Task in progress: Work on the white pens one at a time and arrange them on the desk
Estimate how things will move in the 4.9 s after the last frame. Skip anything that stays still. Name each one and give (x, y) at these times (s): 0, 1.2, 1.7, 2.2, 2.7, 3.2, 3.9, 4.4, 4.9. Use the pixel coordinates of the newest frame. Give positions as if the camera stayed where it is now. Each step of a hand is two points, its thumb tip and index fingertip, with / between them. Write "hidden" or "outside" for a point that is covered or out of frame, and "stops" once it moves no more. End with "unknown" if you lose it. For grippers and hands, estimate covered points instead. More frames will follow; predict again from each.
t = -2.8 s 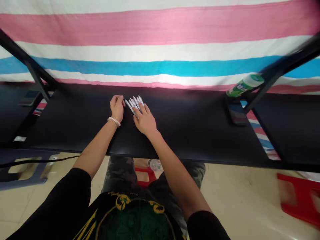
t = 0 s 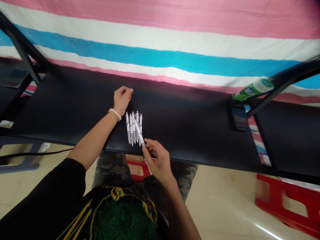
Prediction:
white pen with grey grip: (139, 133) (137, 96) stops
left hand: (132, 87)/(131, 93) (132, 85)/(132, 90) (129, 84)/(129, 88) (129, 84)/(130, 88) (125, 83)/(127, 87) (127, 84)/(129, 88) stops
right hand: (145, 147)/(143, 139) (145, 98)/(142, 97) (145, 98)/(144, 93) (144, 99)/(143, 94) (149, 96)/(148, 95) (148, 98)/(146, 99) (148, 98)/(146, 101) (148, 98)/(146, 102) (146, 98)/(148, 97)

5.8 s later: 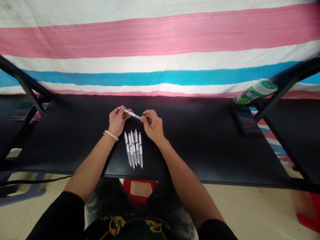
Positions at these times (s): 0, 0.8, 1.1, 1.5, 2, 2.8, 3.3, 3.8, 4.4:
white pen with grey grip: (132, 114) (131, 113) (133, 114) (126, 116) (118, 120) (121, 118) (130, 113) (126, 115) (117, 121)
left hand: (123, 105)/(125, 109) (125, 105)/(126, 109) (125, 105)/(127, 108) (111, 101)/(119, 111) (105, 106)/(107, 113) (105, 103)/(112, 110) (120, 102)/(127, 108) (110, 100)/(121, 110) (105, 106)/(107, 115)
right hand: (142, 117)/(144, 112) (142, 118)/(142, 114) (144, 117)/(142, 116) (138, 119)/(138, 118) (143, 115)/(142, 117) (133, 124)/(135, 119) (141, 117)/(138, 116) (139, 117)/(137, 119) (147, 111)/(143, 116)

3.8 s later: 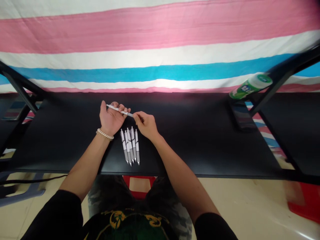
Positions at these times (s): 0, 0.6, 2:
white pen with grey grip: (122, 112) (113, 118) (114, 116)
left hand: (105, 97)/(116, 107) (100, 104)/(102, 113) (97, 101)/(104, 112)
right hand: (135, 114)/(133, 116) (143, 107)/(139, 113) (141, 108)/(138, 114)

